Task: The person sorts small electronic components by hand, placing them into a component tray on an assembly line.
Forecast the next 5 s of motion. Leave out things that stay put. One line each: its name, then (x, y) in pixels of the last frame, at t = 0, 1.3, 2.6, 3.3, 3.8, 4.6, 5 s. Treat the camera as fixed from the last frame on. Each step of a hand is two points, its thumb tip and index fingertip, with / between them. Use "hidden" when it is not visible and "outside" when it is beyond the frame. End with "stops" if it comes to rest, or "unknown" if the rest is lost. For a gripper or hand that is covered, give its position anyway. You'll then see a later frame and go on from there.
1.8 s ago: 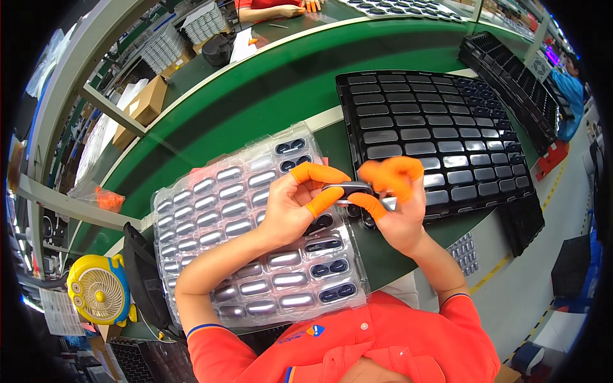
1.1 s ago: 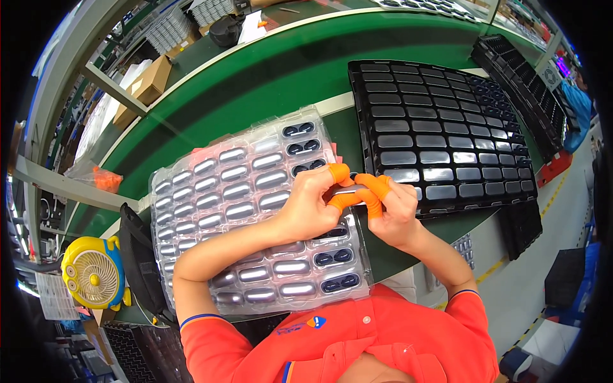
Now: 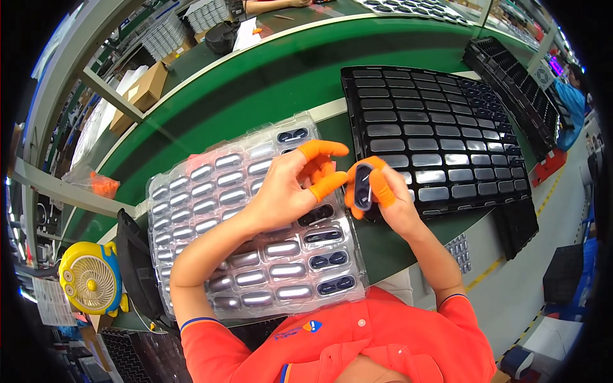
silver earbud case with dark insert: (363, 187) (357, 184) (256, 148) stops
silver oval case shell: (261, 167) (261, 167) (334, 143) (334, 166) (344, 178) stops
dark earbud case insert: hidden hidden (515, 164) (370, 143) (349, 166) (344, 177) (343, 174)
left hand: (334, 175)/(337, 164) (353, 194)/(355, 156) (323, 157)/(334, 133) (335, 179)/(339, 147) (341, 189)/(345, 151) (339, 188)/(345, 161) (340, 182)/(341, 166)
right hand: (373, 171)/(351, 175) (370, 180)/(361, 162) (513, 165)/(516, 154) (383, 147)/(382, 133) (365, 174)/(366, 158) (361, 182)/(364, 163) (353, 185)/(355, 166)

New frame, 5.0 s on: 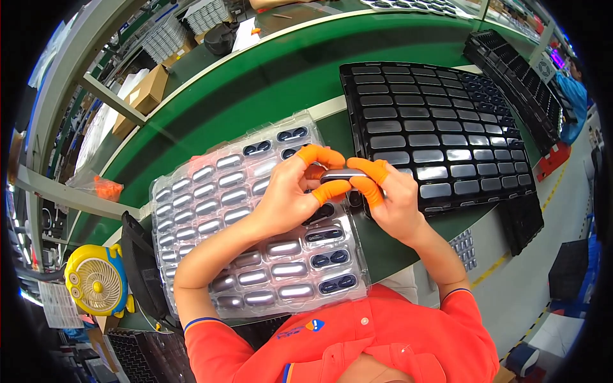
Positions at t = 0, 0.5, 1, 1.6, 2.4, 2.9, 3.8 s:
silver oval case shell: (342, 177) (336, 177) (352, 177) (356, 197) (321, 168) (265, 164) (261, 166)
dark earbud case insert: (342, 172) (336, 174) (352, 172) (356, 196) (320, 166) (265, 162) (261, 165)
silver oval case shell: (261, 187) (261, 187) (261, 187) (261, 187) hidden hidden (368, 204)
left hand: (339, 181)/(339, 164) (340, 182)/(343, 172) (342, 172)/(347, 164) (341, 185)/(346, 170) (312, 186)/(316, 153) (268, 190)/(267, 174) (344, 212)/(361, 182)
right hand: (353, 183)/(354, 164) (357, 178)/(354, 166) (364, 172)/(357, 152) (360, 171)/(342, 197) (358, 182)/(354, 157) (431, 182)/(429, 168) (471, 136)/(468, 127)

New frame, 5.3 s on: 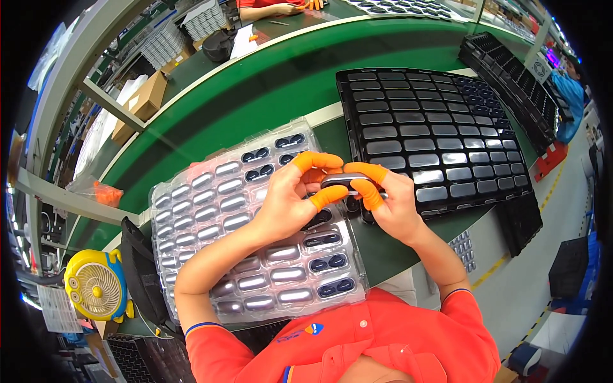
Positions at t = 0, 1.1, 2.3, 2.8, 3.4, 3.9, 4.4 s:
silver oval case shell: (343, 184) (348, 191) (364, 185) (375, 183) (366, 186) (366, 187) (260, 184)
dark earbud case insert: (343, 178) (347, 185) (364, 184) (375, 182) (366, 186) (366, 187) (260, 183)
left hand: (335, 184)/(337, 167) (337, 184)/(340, 176) (338, 177)/(345, 162) (341, 195)/(354, 180) (345, 197)/(354, 182) (354, 216)/(352, 185) (255, 197)/(252, 177)
right hand: (351, 187)/(350, 168) (359, 180)/(356, 172) (367, 174)/(348, 182) (393, 179)/(366, 153) (382, 191)/(361, 162) (380, 196)/(366, 165) (386, 171)/(383, 148)

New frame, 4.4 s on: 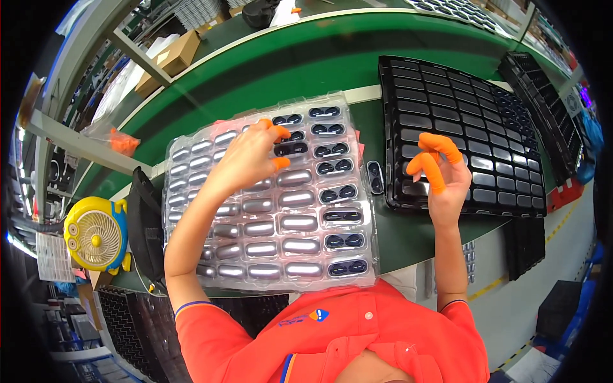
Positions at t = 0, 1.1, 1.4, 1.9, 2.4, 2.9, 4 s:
silver oval case shell: (294, 177) (394, 201) (393, 170) (390, 163) (390, 170) (375, 179) (393, 174)
dark earbud case insert: hidden (476, 141) (411, 140) (389, 160) (390, 165) (375, 176) (394, 173)
left hand: (283, 162)/(283, 142) (376, 210)/(393, 189) (378, 180)/(390, 152) (376, 173)/(386, 138) (377, 174)/(382, 151) (379, 187)/(376, 174) (373, 166)/(377, 151)
right hand: (422, 159)/(423, 137) (486, 142)/(486, 133) (427, 144)/(427, 129) (405, 164)/(410, 152) (393, 170)/(394, 154) (388, 179)/(389, 165) (407, 172)/(386, 154)

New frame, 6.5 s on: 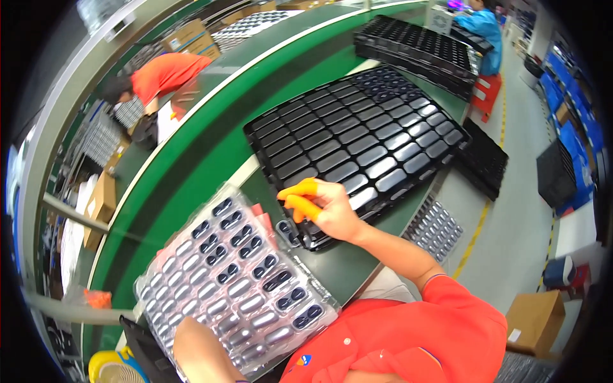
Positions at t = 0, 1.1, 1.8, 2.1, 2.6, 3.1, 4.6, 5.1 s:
silver oval case shell: (239, 288) (239, 288) (239, 288) (239, 288) (239, 288) (239, 288) (260, 230) (255, 222)
right hand: (289, 204)/(280, 199) (414, 103)/(411, 92) (413, 100)/(410, 90) (413, 102)/(408, 91) (408, 111)/(403, 101) (415, 114)/(410, 105) (355, 106)/(350, 101) (313, 142)/(305, 133)

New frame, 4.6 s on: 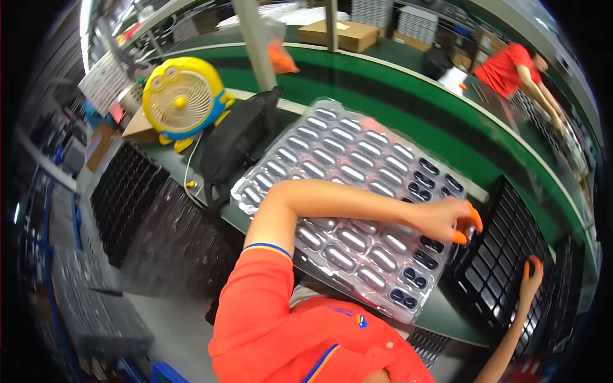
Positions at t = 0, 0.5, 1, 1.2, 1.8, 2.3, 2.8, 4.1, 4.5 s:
silver oval case shell: (466, 233) (470, 225) (455, 184) (297, 46) (165, 59) (264, 12) (477, 247) (461, 234) (461, 236)
left hand: (462, 241)/(476, 230) (461, 233)/(474, 222) (443, 184)/(454, 166) (292, 58)/(291, 46) (167, 60)/(158, 59) (268, 24)/(261, 12) (467, 249)/(482, 237) (452, 239)/(469, 222) (451, 241)/(468, 223)
right hand: (529, 262)/(531, 256) (517, 247)/(522, 238) (504, 249)/(509, 238) (509, 252)/(514, 240) (511, 257)/(518, 245) (514, 246)/(519, 235) (518, 226)/(525, 216) (468, 242)/(477, 236) (469, 244)/(477, 239)

